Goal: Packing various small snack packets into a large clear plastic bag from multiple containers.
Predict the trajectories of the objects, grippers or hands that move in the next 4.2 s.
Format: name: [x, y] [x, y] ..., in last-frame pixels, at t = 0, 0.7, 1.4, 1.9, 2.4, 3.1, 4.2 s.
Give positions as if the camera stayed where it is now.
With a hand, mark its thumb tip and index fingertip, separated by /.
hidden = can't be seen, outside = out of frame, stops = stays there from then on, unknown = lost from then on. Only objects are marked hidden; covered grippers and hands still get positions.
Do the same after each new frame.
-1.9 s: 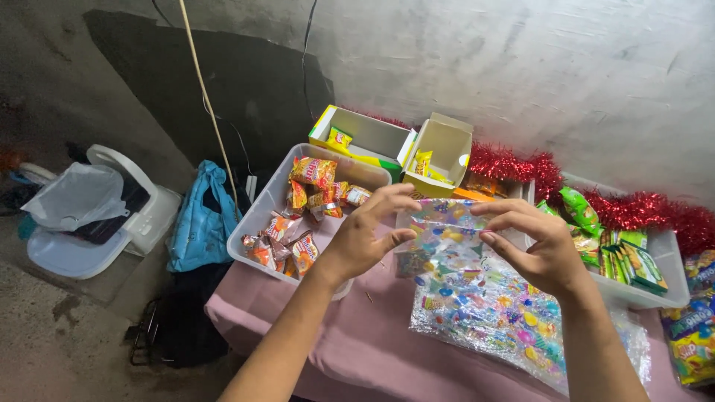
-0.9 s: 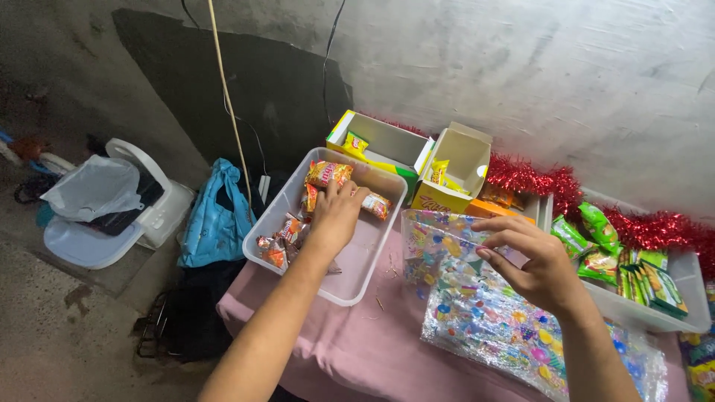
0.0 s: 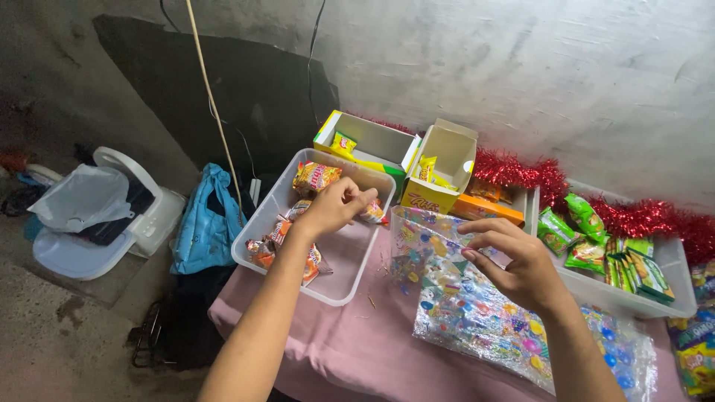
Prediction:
clear plastic bag with colorful print: [433, 250] [434, 251] [438, 255] [444, 257] [442, 259] [446, 256] [468, 254]
red and orange snack packet: [351, 199] [406, 181] [453, 226] [462, 240] [470, 234] hidden hidden
left hand: [372, 198]/[357, 205] [394, 188]/[421, 150] [438, 221]/[451, 218] [447, 235]/[457, 242] [452, 228]/[457, 233] [465, 212]/[471, 218] [457, 274]/[450, 255]
right hand: [467, 255]/[464, 257] [465, 249]/[466, 252] [466, 244]/[468, 245] [471, 244]/[470, 245] [472, 248]/[470, 247] [477, 244]/[475, 243] [469, 291]/[480, 279]

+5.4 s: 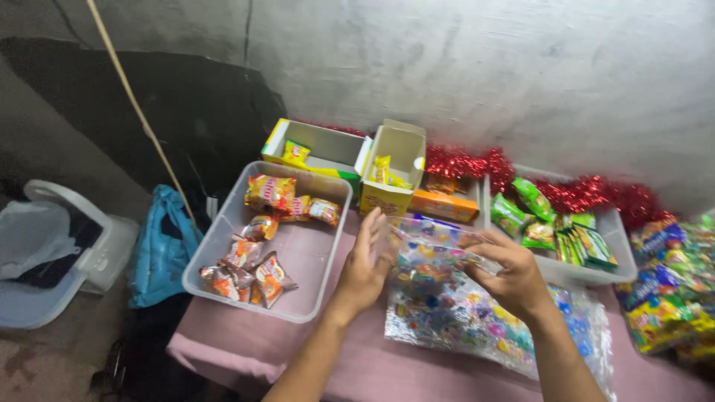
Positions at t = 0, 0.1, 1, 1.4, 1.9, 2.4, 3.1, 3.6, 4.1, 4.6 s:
clear plastic bag with colorful print: [430, 259] [423, 257] [409, 246] [414, 244] [416, 246] [425, 248] [443, 269] [437, 256] stops
yellow snack packet with green ends: [296, 153] [296, 153] [296, 153] [315, 151] [346, 147] [391, 141] [467, 241] [495, 214] [477, 247] [457, 272]
left hand: [398, 243]/[379, 209] [385, 223]/[373, 196] [323, 171]/[317, 164] [313, 163]/[305, 142] [315, 161]/[309, 158] [389, 157]/[389, 140] [450, 251]/[470, 225] [428, 261]/[396, 194] [426, 283]/[403, 221] [425, 280]/[407, 249]
right hand: [458, 264]/[456, 259] [455, 263]/[452, 259] [444, 262]/[443, 250] [444, 262]/[443, 251] [446, 261]/[445, 250] [452, 260]/[451, 255] [478, 229]/[467, 238] [518, 212]/[508, 225] [486, 238]/[485, 241] [473, 262]/[470, 262]

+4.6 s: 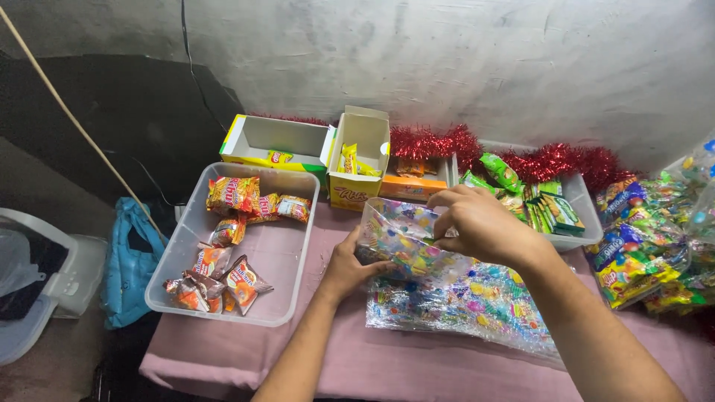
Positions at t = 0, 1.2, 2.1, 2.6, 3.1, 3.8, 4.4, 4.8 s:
clear plastic bag with colorful print: [404, 241] [399, 235] [400, 239] [396, 239] [393, 241] [412, 239] [428, 244] [426, 247]
slim yellow wafer packet: [349, 159] [349, 159] [349, 159] [345, 164] [345, 160] [437, 174] [468, 230] [461, 241]
left hand: [397, 269]/[377, 239] [397, 261]/[370, 239] [381, 248]/[362, 238] [375, 250]/[367, 234] [376, 249]/[369, 234] [390, 243]/[384, 237] [413, 250]/[402, 241] [417, 252]/[404, 244]
right hand: [442, 245]/[438, 245] [444, 236]/[424, 229] [395, 154]/[383, 152] [344, 147]/[341, 149] [341, 140]/[352, 150] [453, 163]/[460, 155] [481, 217]/[475, 204] [478, 233]/[470, 230]

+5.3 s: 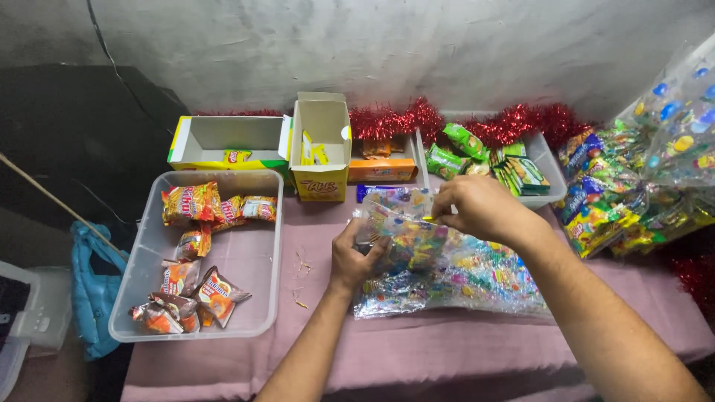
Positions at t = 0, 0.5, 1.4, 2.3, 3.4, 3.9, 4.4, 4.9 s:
blue cookie packet: [379, 193] [379, 193] [379, 193] [379, 193] [375, 195] [388, 162] [417, 189] [399, 223]
left hand: [395, 240]/[379, 234] [380, 231]/[373, 235] [389, 263]/[375, 248] [392, 271]/[385, 257] [384, 274]/[378, 257] [388, 270]/[379, 254] [386, 261]/[374, 237] [388, 263]/[375, 242]
right hand: [443, 217]/[435, 220] [435, 235]/[454, 180] [439, 227]/[459, 177] [446, 191]/[441, 204] [393, 184]/[375, 184] [401, 182]/[392, 153] [435, 203]/[418, 166] [405, 213]/[394, 205]

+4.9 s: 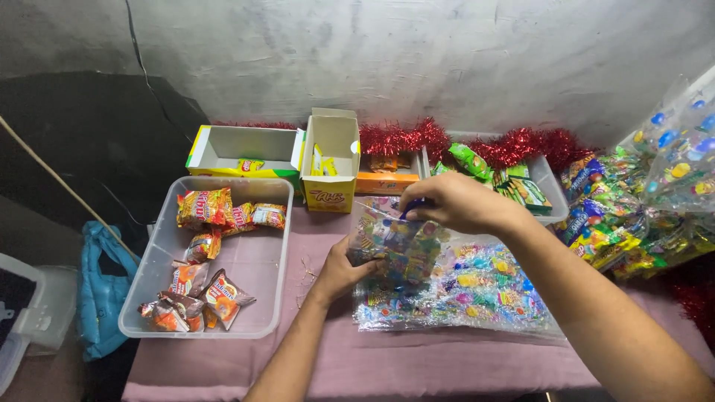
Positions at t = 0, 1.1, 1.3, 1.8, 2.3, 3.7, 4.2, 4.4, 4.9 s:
blue cookie packet: [402, 229] [396, 256] [395, 258] [393, 256] [394, 256] [394, 258] [396, 253] [397, 254] hidden
small orange wafer packet: [383, 164] [383, 164] [383, 164] [383, 164] [383, 164] [374, 166] [380, 154] [388, 162] [433, 177]
left hand: [390, 270]/[379, 250] [389, 266]/[379, 251] [389, 267]/[379, 253] [389, 268]/[379, 255] [391, 266]/[381, 256] [382, 260]/[377, 248] [386, 264]/[379, 253] [386, 263]/[379, 251] [404, 257]/[395, 242]
right hand: [409, 220]/[399, 213] [409, 236]/[401, 232] [403, 247]/[401, 246] [407, 249]/[408, 250] [408, 240]/[403, 238] [383, 166]/[373, 163] [389, 167]/[383, 157] [400, 170]/[392, 143] [443, 180]/[434, 166]

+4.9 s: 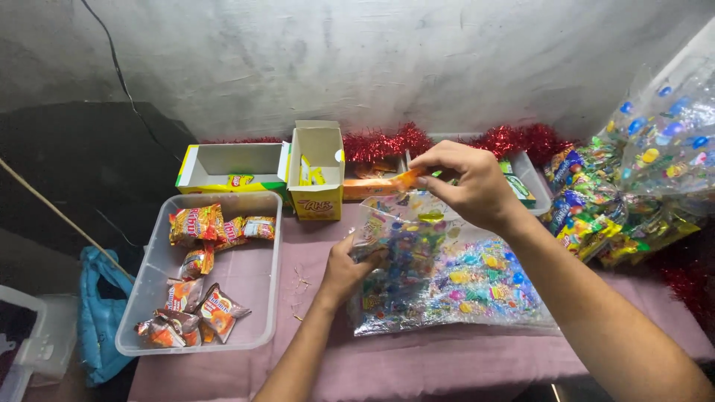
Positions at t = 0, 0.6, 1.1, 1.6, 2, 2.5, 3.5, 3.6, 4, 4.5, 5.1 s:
clear plastic bag with colorful print: [400, 246] [405, 246] [402, 256] [399, 258] [399, 249] [400, 248] [400, 252] [400, 250] [411, 249] [425, 259] [432, 259]
small orange wafer packet: [409, 179] [422, 202] [395, 233] hidden hidden hidden hidden hidden hidden hidden hidden
left hand: [392, 259]/[383, 245] [400, 273]/[384, 251] [397, 277]/[382, 248] [392, 276]/[384, 247] [389, 271]/[381, 251] [394, 269]/[385, 251] [395, 279]/[386, 255] [392, 277]/[385, 255] [398, 276]/[391, 252] [415, 286]/[407, 266] [411, 285]/[405, 265]
right hand: [419, 181]/[409, 168] [433, 198]/[419, 190] [400, 221]/[385, 222] [395, 237]/[398, 249] [387, 241]/[390, 245] [392, 257]/[404, 263] [401, 246]/[397, 243] [395, 258]/[394, 253] [426, 238]/[407, 227] [437, 219]/[425, 215] [441, 188]/[441, 165]

